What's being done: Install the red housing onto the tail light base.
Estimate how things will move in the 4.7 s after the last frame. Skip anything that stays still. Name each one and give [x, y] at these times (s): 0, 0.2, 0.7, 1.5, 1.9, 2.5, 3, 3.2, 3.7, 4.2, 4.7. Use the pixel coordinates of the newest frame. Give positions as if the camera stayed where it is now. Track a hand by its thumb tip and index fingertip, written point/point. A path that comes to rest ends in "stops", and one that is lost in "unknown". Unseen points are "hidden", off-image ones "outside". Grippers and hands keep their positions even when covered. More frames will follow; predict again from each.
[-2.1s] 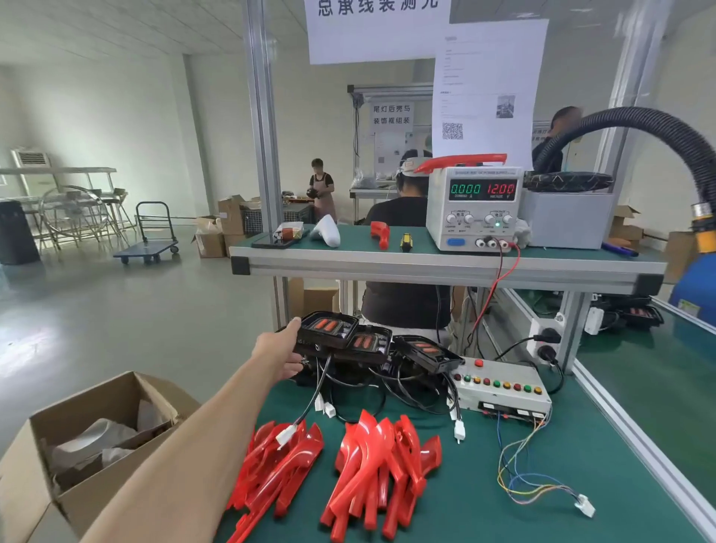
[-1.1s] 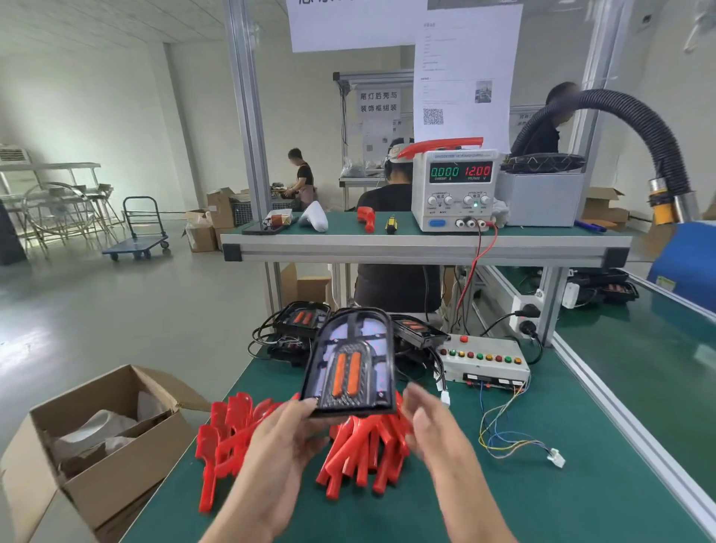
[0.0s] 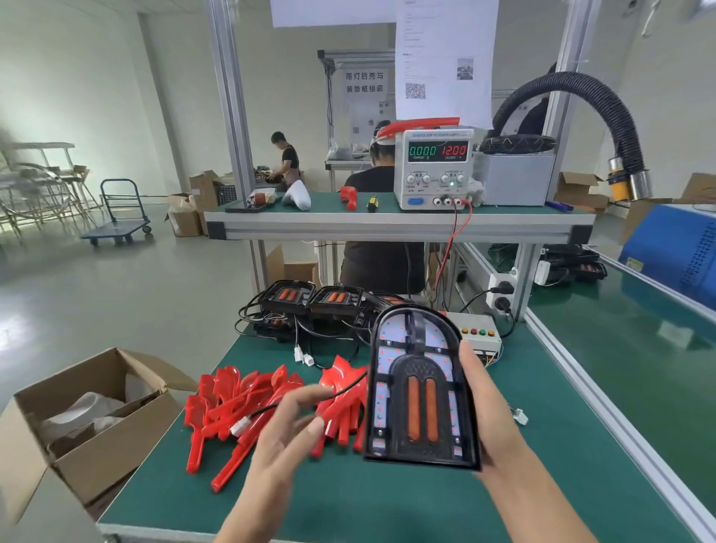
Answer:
black tail light base with cable: [421, 389] [437, 390] [468, 390] [426, 465] [404, 484] [419, 462] [414, 491] [419, 481] [419, 475] [420, 476] [427, 472]
curved red plastic housing: [338, 401] [338, 401] [338, 401] [338, 401] [338, 401] [328, 406] [439, 413] [460, 459] [446, 460] [446, 462] [451, 452]
left hand: [330, 426]/[334, 393] [354, 423]/[341, 365] [312, 395]/[320, 388] [380, 442]/[411, 487] [357, 459]/[347, 460] [372, 486]/[339, 467] [365, 462]/[377, 477] [371, 458]/[378, 493] [377, 459]/[384, 498] [376, 462]/[378, 500] [393, 454]/[397, 492]
right hand: [456, 343]/[403, 352] [460, 335]/[403, 344] [506, 342]/[449, 347] [445, 407]/[416, 427] [422, 427]/[444, 473] [336, 393]/[345, 401] [432, 412]/[464, 435] [456, 455]/[485, 476] [435, 460]/[460, 479] [442, 463]/[463, 469] [452, 453]/[440, 463]

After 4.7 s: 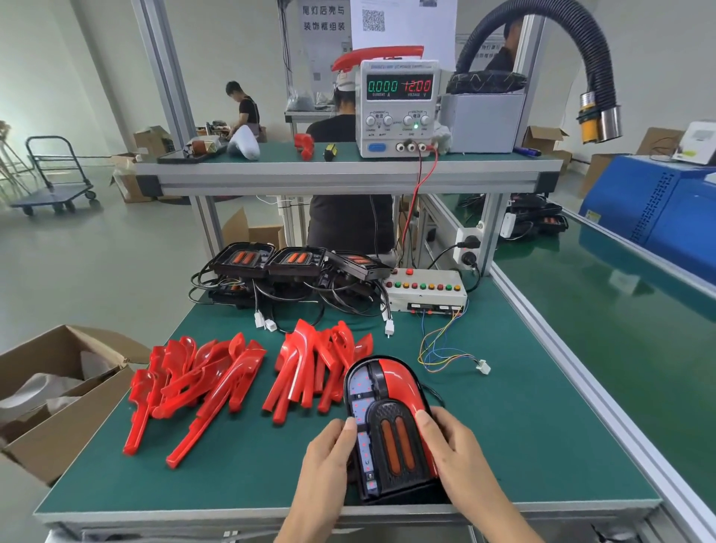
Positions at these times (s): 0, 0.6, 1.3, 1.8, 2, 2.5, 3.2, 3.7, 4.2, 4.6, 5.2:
black tail light base with cable: [390, 429] [395, 402] [395, 402] [392, 401] [395, 401] [395, 400] [394, 397] [391, 398] [393, 396] [395, 395] [403, 396]
curved red plastic housing: [414, 408] [419, 384] [419, 385] [420, 385] [422, 389] [419, 396] [421, 377] [416, 375] [419, 373] [419, 373] [427, 377]
left hand: [356, 414]/[361, 451] [410, 348]/[388, 351] [405, 346]/[387, 349] [407, 345]/[381, 343] [411, 345]/[381, 340] [409, 348]/[392, 346] [401, 339]/[381, 342] [402, 342]/[373, 341] [406, 339]/[381, 341] [410, 337]/[384, 340] [411, 340]/[393, 337]
right hand: [415, 409]/[403, 420] [419, 394]/[410, 391] [419, 392]/[409, 381] [415, 389]/[409, 387] [422, 356]/[398, 364] [416, 340]/[399, 359] [419, 407]/[437, 419] [419, 400]/[432, 381] [428, 409]/[431, 389] [429, 409]/[429, 388] [424, 417]/[433, 386]

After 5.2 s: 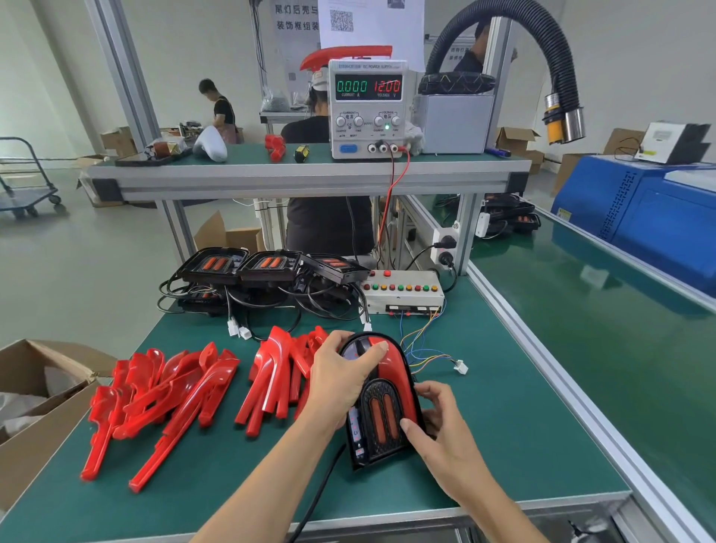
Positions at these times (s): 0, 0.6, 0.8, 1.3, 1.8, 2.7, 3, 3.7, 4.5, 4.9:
black tail light base with cable: [379, 402] [374, 404] [373, 404] [372, 406] [371, 407] [371, 407] [370, 407] [364, 396] [368, 389] [379, 404]
curved red plastic housing: [403, 382] [394, 380] [392, 380] [389, 377] [388, 377] [387, 376] [387, 376] [384, 372] [388, 364] [394, 383]
left hand: [386, 344]/[368, 342] [381, 348]/[366, 348] [381, 348]/[366, 347] [382, 351]/[367, 349] [384, 352]/[369, 349] [381, 352]/[366, 351] [381, 352]/[366, 350] [357, 338]/[347, 340] [358, 331]/[350, 332] [377, 346]/[368, 347]
right hand: [401, 422]/[410, 390] [396, 359]/[376, 376] [398, 360]/[382, 385] [403, 365]/[392, 391] [402, 370]/[393, 392] [404, 371]/[391, 387] [403, 373]/[390, 384] [394, 377]/[393, 409] [397, 375]/[381, 391] [382, 348]/[379, 381]

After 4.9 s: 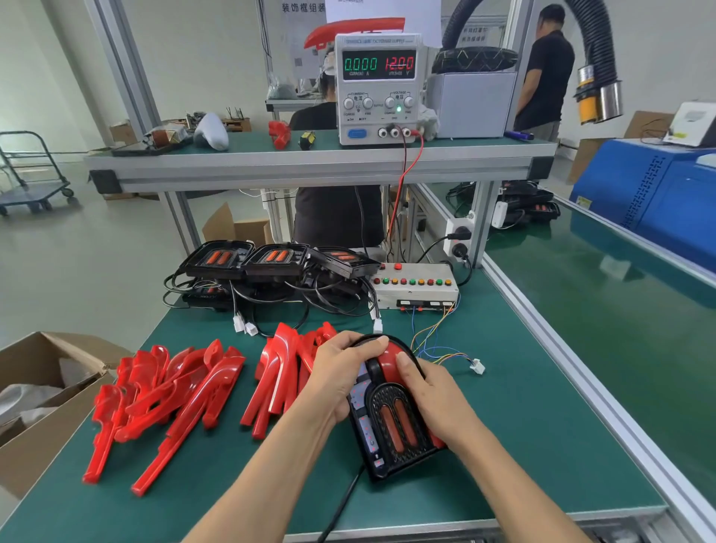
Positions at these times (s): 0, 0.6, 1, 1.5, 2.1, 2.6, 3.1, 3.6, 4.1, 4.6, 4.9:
black tail light base with cable: [392, 409] [393, 411] [395, 411] [394, 408] [385, 396] [384, 378] [384, 378] [387, 388] [395, 387] [402, 388] [406, 392]
curved red plastic housing: [407, 386] [409, 389] [416, 394] [415, 393] [408, 371] [406, 353] [407, 354] [408, 364] [416, 364] [419, 367] [422, 373]
left hand: [389, 346]/[379, 346] [393, 346]/[382, 348] [393, 341]/[387, 346] [394, 342]/[386, 343] [371, 328]/[365, 337] [364, 313]/[367, 323] [361, 315]/[363, 322] [369, 328]/[363, 333] [380, 336]/[377, 332] [399, 345]/[398, 334] [414, 350]/[405, 335]
right hand: [394, 349]/[391, 383] [399, 358]/[399, 389] [392, 352]/[376, 376] [398, 345]/[388, 378] [425, 374]/[397, 388] [431, 373]/[407, 372] [428, 381]/[407, 372] [427, 391]/[409, 387] [434, 392]/[424, 383] [409, 346]/[403, 338] [414, 345]/[403, 344]

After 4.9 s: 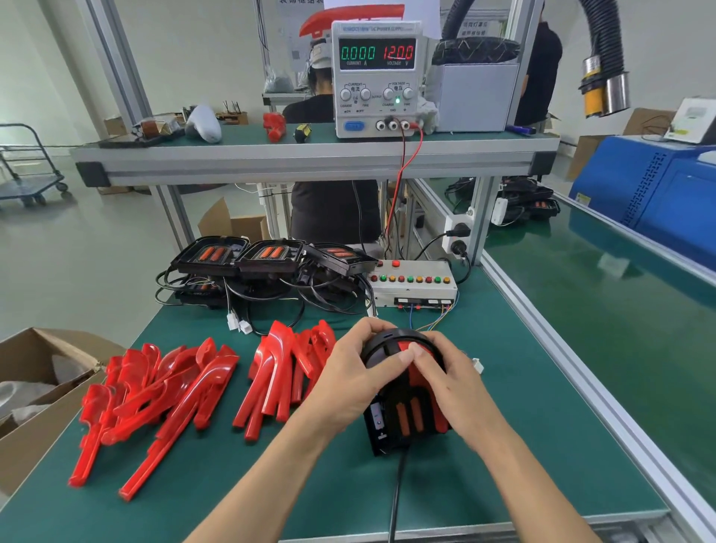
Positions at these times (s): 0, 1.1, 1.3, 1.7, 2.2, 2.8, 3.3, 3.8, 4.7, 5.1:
black tail light base with cable: [403, 394] [403, 392] [402, 391] [402, 391] [400, 388] [402, 389] [397, 386] [396, 387] [397, 374] [403, 380]
curved red plastic housing: [420, 375] [419, 371] [426, 364] [426, 363] [426, 362] [431, 363] [425, 360] [419, 363] [421, 349] [428, 360]
left hand: [412, 351]/[402, 335] [411, 357]/[405, 333] [406, 354]/[398, 331] [414, 349]/[404, 330] [413, 348]/[408, 333] [415, 348]/[410, 334] [406, 343]/[403, 332] [395, 327]/[392, 328] [395, 324]/[389, 321] [400, 333]/[399, 323]
right hand: [411, 346]/[400, 344] [415, 342]/[403, 342] [405, 363]/[407, 332] [404, 359]/[404, 340] [400, 357]/[406, 338] [414, 348]/[409, 337] [405, 348]/[404, 336] [414, 374]/[404, 350] [437, 368]/[411, 371] [438, 345]/[415, 344]

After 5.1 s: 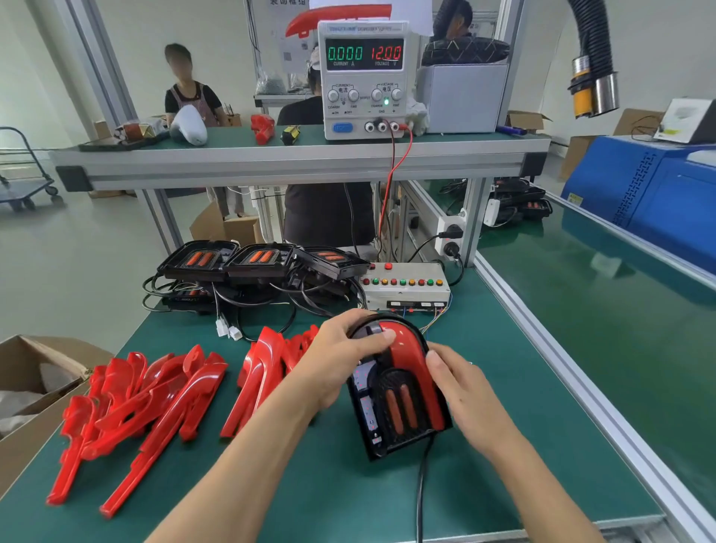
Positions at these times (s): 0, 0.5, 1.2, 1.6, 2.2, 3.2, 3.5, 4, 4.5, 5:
left hand: [391, 338]/[389, 328] [400, 340]/[402, 335] [404, 341]/[406, 336] [399, 345]/[403, 330] [400, 338]/[401, 328] [380, 340]/[387, 332] [383, 336]/[391, 328] [386, 338]/[395, 329] [397, 339]/[399, 331] [405, 345]/[397, 331]
right hand: [428, 351]/[406, 350] [405, 349]/[400, 345] [407, 353]/[406, 345] [411, 355]/[416, 334] [420, 349]/[430, 326] [417, 324]/[420, 304] [406, 344]/[417, 317] [400, 357]/[415, 332] [403, 357]/[420, 332] [403, 352]/[415, 328]

